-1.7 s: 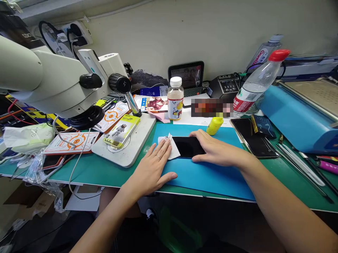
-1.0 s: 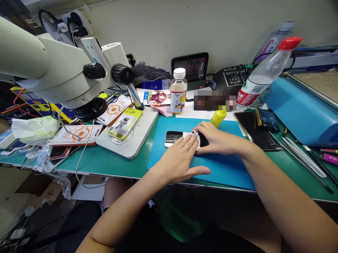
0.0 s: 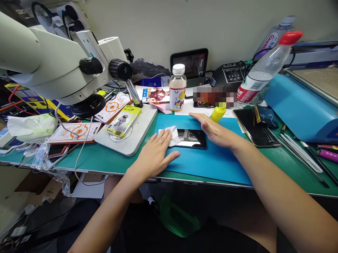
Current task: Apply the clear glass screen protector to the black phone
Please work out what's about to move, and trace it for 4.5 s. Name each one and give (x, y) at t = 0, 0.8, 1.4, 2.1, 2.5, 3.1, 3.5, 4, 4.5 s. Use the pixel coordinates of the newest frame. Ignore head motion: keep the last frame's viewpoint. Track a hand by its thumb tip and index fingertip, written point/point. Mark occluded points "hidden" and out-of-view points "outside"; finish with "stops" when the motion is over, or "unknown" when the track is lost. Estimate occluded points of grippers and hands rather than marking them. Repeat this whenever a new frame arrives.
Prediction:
white cleaning wipe: (170, 136) (205, 140) (168, 137) (193, 134) (200, 139) (172, 133) (203, 140) (181, 137) (174, 132)
left hand: (181, 152)/(171, 133) (230, 165)/(208, 135) (181, 154)/(169, 135) (216, 159)/(194, 131) (218, 164)/(202, 136) (188, 151)/(175, 131) (227, 168)/(204, 136) (196, 153)/(185, 134) (188, 145)/(176, 128)

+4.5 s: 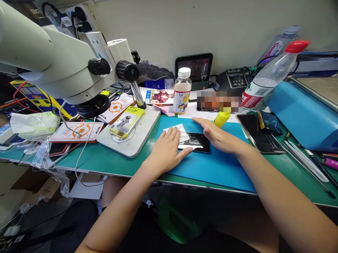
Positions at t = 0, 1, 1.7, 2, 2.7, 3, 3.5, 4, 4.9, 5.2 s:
white cleaning wipe: (177, 135) (174, 139) (204, 143) (183, 141) (196, 141) (209, 144) (178, 136) (175, 141) (181, 139) (175, 138)
left hand: (192, 148)/(179, 131) (189, 158)/(176, 136) (230, 173)/(206, 139) (202, 165)/(186, 138) (222, 174)/(197, 138) (238, 177)/(212, 140) (194, 154)/(180, 132) (196, 166)/(177, 138) (198, 161)/(184, 137) (191, 157)/(176, 135)
right hand: (204, 127)/(191, 118) (203, 127)/(189, 119) (206, 127)/(190, 118) (204, 127)/(190, 118) (205, 128)/(189, 119) (205, 128)/(188, 119) (203, 129)/(189, 120) (191, 144)/(184, 125) (200, 136)/(186, 124) (200, 136)/(186, 125)

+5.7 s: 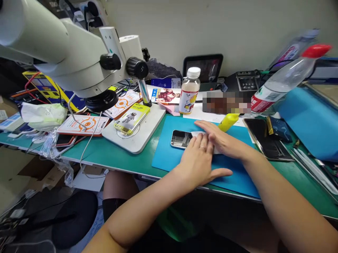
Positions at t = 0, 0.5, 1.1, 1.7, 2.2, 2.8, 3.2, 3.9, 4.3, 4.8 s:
white cleaning wipe: (206, 142) (182, 138) (208, 144) (177, 140) (204, 142) (185, 140) (184, 138) (194, 140) (177, 136) (210, 144)
left hand: (233, 172)/(211, 138) (196, 157)/(186, 135) (231, 171)/(213, 142) (187, 157)/(177, 136) (226, 167)/(206, 138) (198, 161)/(187, 138) (199, 158)/(185, 135) (210, 163)/(195, 138) (189, 155)/(177, 134) (239, 177)/(215, 141)

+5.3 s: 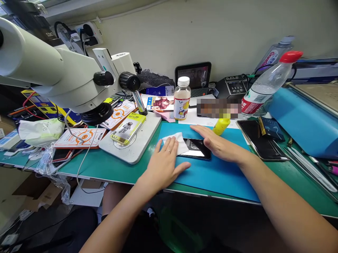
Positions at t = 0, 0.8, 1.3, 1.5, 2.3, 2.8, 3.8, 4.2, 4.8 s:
white cleaning wipe: (176, 143) (204, 147) (189, 154) (179, 150) (198, 144) (206, 155) (190, 142) (206, 149) (181, 148)
left hand: (192, 163)/(179, 141) (247, 187)/(213, 143) (214, 194)/(191, 151) (199, 181)/(180, 147) (232, 175)/(203, 138) (236, 194)/(208, 149) (213, 168)/(191, 139) (238, 187)/(210, 146) (198, 175)/(182, 145)
right hand: (204, 139)/(189, 127) (204, 136)/(190, 126) (204, 137)/(189, 127) (203, 138)/(188, 128) (204, 137)/(188, 127) (206, 137)/(190, 126) (202, 137)/(187, 128) (202, 136)/(188, 127) (194, 143)/(186, 130)

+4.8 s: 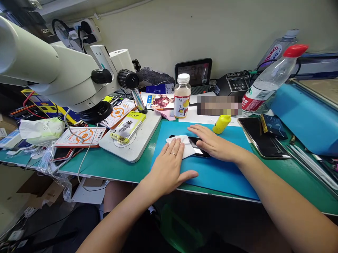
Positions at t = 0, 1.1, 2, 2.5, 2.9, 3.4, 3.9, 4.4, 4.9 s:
white cleaning wipe: (181, 146) (179, 145) (187, 127) (186, 129) (190, 131) (186, 130) (186, 131) (182, 127) (182, 127)
left hand: (199, 173)/(183, 143) (183, 129)/(184, 132) (182, 139)/(185, 132) (180, 130)/(184, 130) (183, 134)/(185, 123) (179, 128)/(188, 126) (180, 132)/(183, 131) (184, 143)/(180, 139) (185, 156)/(179, 139)
right hand: (194, 141)/(186, 128) (187, 147)/(182, 147) (192, 133)/(189, 130) (193, 133)/(190, 133) (198, 131)/(198, 132) (195, 130)/(190, 131) (192, 134)/(188, 130) (186, 157)/(179, 139) (187, 156)/(185, 145)

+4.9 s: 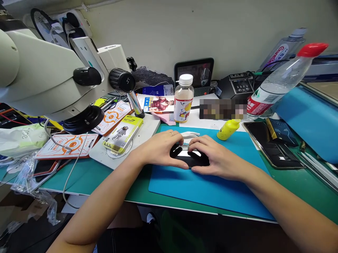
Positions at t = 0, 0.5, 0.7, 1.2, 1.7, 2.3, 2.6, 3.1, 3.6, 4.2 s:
black phone: (192, 157) (194, 146) (194, 144) (188, 143) (179, 137) (175, 134) (176, 132) stops
left hand: (189, 170)/(181, 149) (188, 148)/(181, 132) (186, 153)/(184, 131) (189, 152)/(187, 126) (189, 156)/(189, 121) (186, 152)/(186, 111) (186, 153)/(186, 112) (188, 154)/(186, 111) (190, 156)/(189, 112) (190, 156)/(190, 111)
right hand: (191, 168)/(189, 155) (195, 157)/(197, 146) (196, 154)/(199, 143) (191, 158)/(189, 132) (188, 149)/(180, 122) (182, 145)/(174, 130) (183, 144)/(169, 130) (182, 143)/(166, 126) (181, 144)/(169, 130) (185, 145)/(170, 133)

